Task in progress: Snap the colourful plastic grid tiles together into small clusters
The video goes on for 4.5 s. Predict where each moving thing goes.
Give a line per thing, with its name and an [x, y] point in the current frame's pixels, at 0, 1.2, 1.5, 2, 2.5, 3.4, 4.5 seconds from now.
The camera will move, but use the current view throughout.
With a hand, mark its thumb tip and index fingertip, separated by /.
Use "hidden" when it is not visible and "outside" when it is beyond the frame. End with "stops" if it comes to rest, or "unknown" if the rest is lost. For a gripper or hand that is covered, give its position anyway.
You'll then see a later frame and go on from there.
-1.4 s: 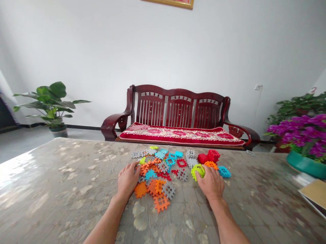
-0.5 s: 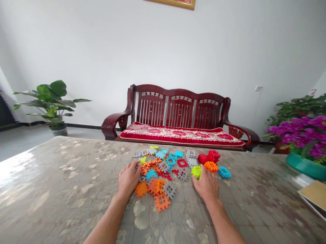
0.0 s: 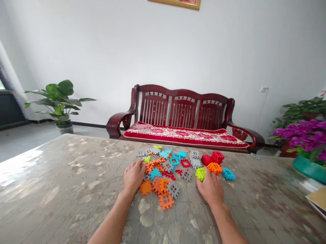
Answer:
lime green solid tile: [147, 159] [147, 159] [147, 159] [152, 158] [154, 159] [170, 181] [168, 182]
left hand: [143, 165]/[143, 162] [147, 165]/[147, 165] [151, 164]/[147, 164] [153, 163]/[149, 162] [151, 160]/[149, 164] [164, 166]/[161, 167] [144, 167]/[146, 165]
right hand: [201, 178]/[206, 168] [179, 178]/[174, 176] [179, 178]/[175, 178] [179, 177]/[174, 178] [180, 179]/[174, 176] [177, 180]/[175, 171] [167, 188]/[165, 179]

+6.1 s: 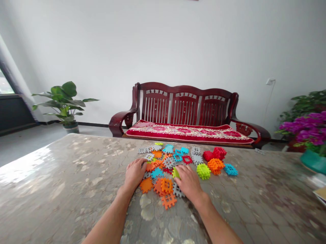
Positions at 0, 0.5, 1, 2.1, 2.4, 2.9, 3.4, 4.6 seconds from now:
lime green solid tile: [176, 174] [201, 163] [202, 167] stops
lime green grid tile: [153, 160] [153, 160] [153, 160] [153, 160] [153, 160] [152, 162] [150, 155] [181, 165]
left hand: [145, 163]/[148, 162] [145, 163]/[148, 162] [146, 163]/[147, 162] [149, 164]/[148, 169] [148, 166]/[150, 164] [148, 168]/[152, 158] [148, 161]/[150, 156] [177, 166]/[176, 160]
right hand: [177, 176]/[174, 170] [201, 167]/[196, 158] [203, 173]/[199, 160] [181, 176]/[176, 174] [182, 176]/[176, 175] [181, 176]/[176, 175] [181, 175]/[176, 175] [187, 169]/[183, 166]

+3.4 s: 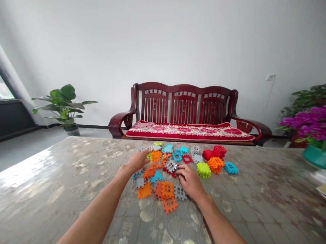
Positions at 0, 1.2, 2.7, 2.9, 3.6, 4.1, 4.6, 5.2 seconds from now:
lime green grid tile: [149, 156] [180, 165] [206, 164] [205, 165] stops
grey grid tile: [180, 192] [180, 192] [180, 192] [180, 192] [180, 191] [176, 181] [176, 178] hidden
bright orange grid tile: [167, 190] [167, 190] [167, 190] [167, 190] [167, 190] [167, 190] [167, 190] [161, 185]
left hand: [147, 161]/[149, 156] [176, 165]/[175, 160] [130, 163]/[131, 158] [132, 163]/[133, 159] [138, 164]/[140, 162] stops
right hand: [181, 175]/[175, 175] [186, 168]/[182, 166] [208, 170]/[202, 157] [208, 169]/[201, 157] [183, 201]/[174, 176] [178, 186]/[171, 175] [179, 183]/[173, 174] [162, 193]/[159, 179]

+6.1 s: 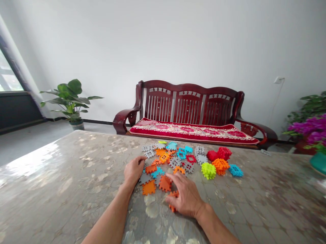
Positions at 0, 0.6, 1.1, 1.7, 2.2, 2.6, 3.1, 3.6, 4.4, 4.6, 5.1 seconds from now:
bright orange grid tile: [179, 171] [179, 171] [179, 171] [178, 172] [185, 172] [185, 174] [196, 158] [226, 159] [221, 163] stops
dull orange grid tile: [173, 201] [177, 187] [173, 184] stops
left hand: [142, 161]/[145, 159] [142, 161]/[145, 159] [142, 161]/[145, 159] [143, 161]/[145, 159] [143, 161]/[145, 159] [143, 161]/[145, 159] [143, 160]/[144, 159] [143, 160]/[144, 159] [143, 161]/[145, 160] [145, 161]/[147, 160] [149, 160]/[151, 158]
right hand: [168, 198]/[167, 175] [179, 189]/[170, 172] [188, 173]/[184, 162] [181, 179]/[178, 167] [188, 177]/[185, 161] [185, 176]/[184, 163] [197, 162]/[198, 149] [227, 163]/[223, 150] [195, 170]/[190, 160] [184, 175]/[180, 164] [184, 175]/[180, 166]

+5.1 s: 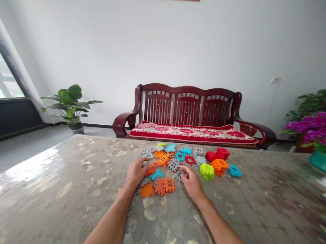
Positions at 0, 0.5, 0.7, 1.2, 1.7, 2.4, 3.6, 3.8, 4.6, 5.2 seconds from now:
bright orange grid tile: [163, 160] [163, 160] [165, 160] [164, 160] [171, 162] [181, 170] [221, 162] [221, 162] [218, 162] [218, 163]
left hand: [148, 163]/[149, 160] [167, 161]/[164, 156] [167, 164]/[163, 158] [167, 162]/[165, 158] [174, 158]/[177, 159] [180, 160]/[183, 159] [132, 163]/[132, 159] [133, 163]/[133, 160] [133, 163]/[134, 160] [141, 164]/[144, 162]
right hand: [183, 176]/[179, 167] [183, 176]/[178, 168] [183, 176]/[178, 168] [183, 176]/[178, 168] [181, 173]/[183, 161] [180, 174]/[182, 162] [224, 164]/[222, 154] [220, 165]/[223, 153] [218, 167]/[220, 155] [190, 167]/[185, 160]

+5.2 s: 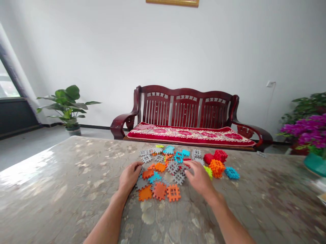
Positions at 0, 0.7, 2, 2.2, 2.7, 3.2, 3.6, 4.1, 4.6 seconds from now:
orange solid tile: [160, 167] [158, 167] [174, 175] stops
right hand: [189, 170]/[184, 162] [164, 169]/[159, 168] [142, 201]/[146, 195] [142, 201]/[145, 197] [142, 200]/[144, 194] [147, 193]/[146, 197] [146, 194]/[146, 197] [145, 193]/[142, 194] [148, 195]/[148, 187]

